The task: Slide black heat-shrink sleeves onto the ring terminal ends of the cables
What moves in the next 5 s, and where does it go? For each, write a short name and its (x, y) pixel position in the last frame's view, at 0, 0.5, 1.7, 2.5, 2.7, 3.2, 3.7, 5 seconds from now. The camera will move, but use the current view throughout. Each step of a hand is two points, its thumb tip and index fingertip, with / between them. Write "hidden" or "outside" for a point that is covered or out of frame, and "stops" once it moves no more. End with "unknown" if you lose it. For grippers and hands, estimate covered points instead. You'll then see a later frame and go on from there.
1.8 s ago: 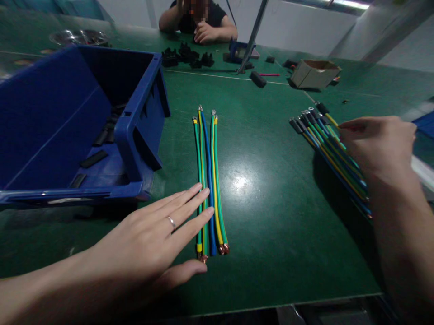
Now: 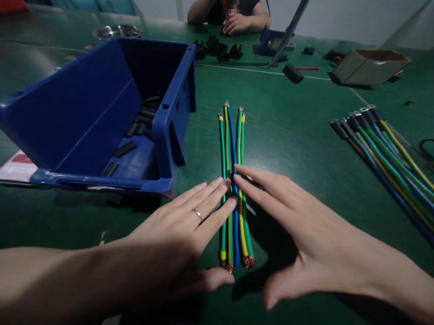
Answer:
left hand: (227, 275)/(233, 201) (232, 275)/(235, 202) (232, 263)/(238, 209) (230, 261)/(232, 208) (228, 264)/(235, 211) (231, 259)/(234, 215) (236, 267)/(238, 217) (232, 304)/(237, 225)
right hand: (256, 316)/(235, 179) (234, 275)/(225, 187) (235, 263)/(224, 190) (229, 273)/(226, 188) (231, 269)/(222, 191) (226, 271)/(222, 191) (229, 269)/(222, 192) (238, 322)/(222, 210)

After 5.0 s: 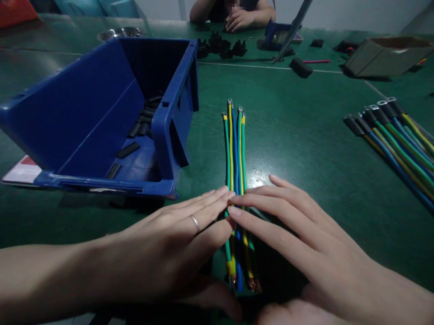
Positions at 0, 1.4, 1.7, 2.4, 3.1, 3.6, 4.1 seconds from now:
green-yellow ring terminal cable: (228, 181) (244, 140) (127, 180) (166, 235) (175, 257) (253, 287) (261, 313)
left hand: (239, 317)/(243, 229) (216, 247)/(255, 207) (212, 240)/(216, 231) (205, 245)/(237, 238) (223, 274)/(254, 242) outside/(261, 286) (230, 313)/outside
right hand: outside/(226, 213) (275, 299)/(231, 278) unknown

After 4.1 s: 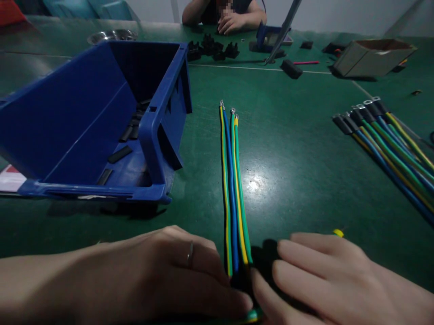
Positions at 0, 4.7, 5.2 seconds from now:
green-yellow ring terminal cable: (254, 315) (308, 230) (307, 230)
right hand: (253, 276)/(257, 288) (247, 221)/(247, 234) (247, 219)/(244, 233)

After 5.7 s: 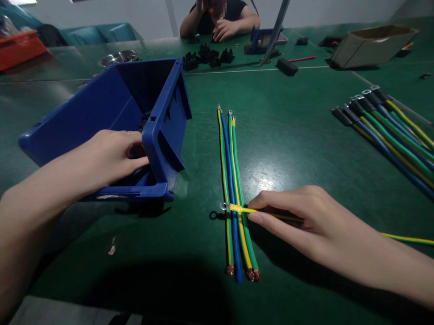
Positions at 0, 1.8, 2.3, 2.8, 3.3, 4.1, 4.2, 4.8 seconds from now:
green-yellow ring terminal cable: (304, 221) (308, 216) (310, 219) (311, 225) (307, 231) (315, 220) (314, 220) (311, 226)
black heat-shrink sleeve: hidden hidden (218, 218) (225, 229) (229, 239) (228, 218) (229, 219) (232, 228)
left hand: (155, 153)/(152, 162) (209, 243)/(213, 250) (203, 226)/(216, 224) (207, 239)/(220, 242) (214, 234)/(212, 257) (214, 227)/(222, 220) (215, 226)/(223, 222) (207, 231)/(229, 228)
right hand: (246, 214)/(246, 228) (256, 211)/(261, 227) (257, 220)/(267, 237) (258, 224)/(271, 244) (258, 231)/(279, 264) (257, 220)/(273, 242) (257, 221)/(273, 244) (253, 231)/(274, 252)

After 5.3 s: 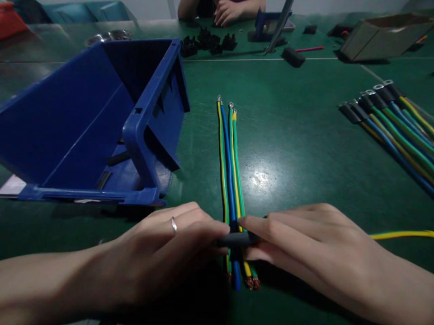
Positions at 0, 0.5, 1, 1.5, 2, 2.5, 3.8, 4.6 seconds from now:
green-yellow ring terminal cable: (319, 238) (317, 238) (314, 240) (307, 214) (301, 212) (304, 215) stops
black heat-shrink sleeve: (235, 239) (238, 238) (236, 242) (238, 229) (235, 222) (236, 222) (237, 225) (237, 233)
left hand: (200, 241)/(227, 248) (201, 235)/(208, 261) (197, 239)/(198, 267) (195, 227)/(204, 254) (194, 224)/(214, 237) (197, 223)/(221, 228) (194, 215)/(209, 243) (204, 226)/(195, 262)
right hand: (250, 250)/(253, 249) (249, 245)/(255, 256) (249, 250)/(254, 250) (261, 219)/(268, 240) (264, 215)/(259, 225) (266, 218)/(253, 224) (259, 219)/(276, 244) (249, 225)/(268, 245)

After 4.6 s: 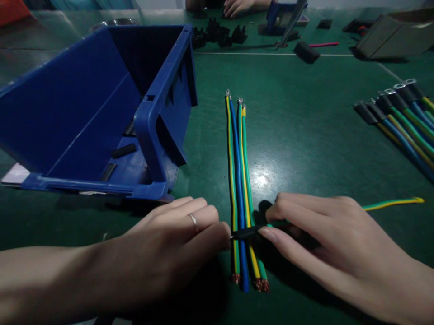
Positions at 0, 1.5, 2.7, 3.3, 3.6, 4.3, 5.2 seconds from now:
green-yellow ring terminal cable: (322, 218) (320, 218) (321, 222) (327, 227) (327, 230) (324, 230) (307, 222)
black heat-shrink sleeve: (247, 233) (247, 239) (246, 237) (251, 232) (249, 235) (248, 239) (237, 230)
left hand: (213, 224)/(202, 261) (217, 246)/(213, 261) (209, 226)/(206, 262) (211, 228)/(226, 247) (210, 224)/(216, 254) (208, 232)/(207, 270) (212, 217)/(192, 262)
right hand: (260, 226)/(278, 247) (251, 230)/(280, 250) (259, 225)/(277, 253) (263, 223)/(288, 258) (259, 224)/(286, 257) (259, 230)/(289, 261) (275, 227)/(262, 217)

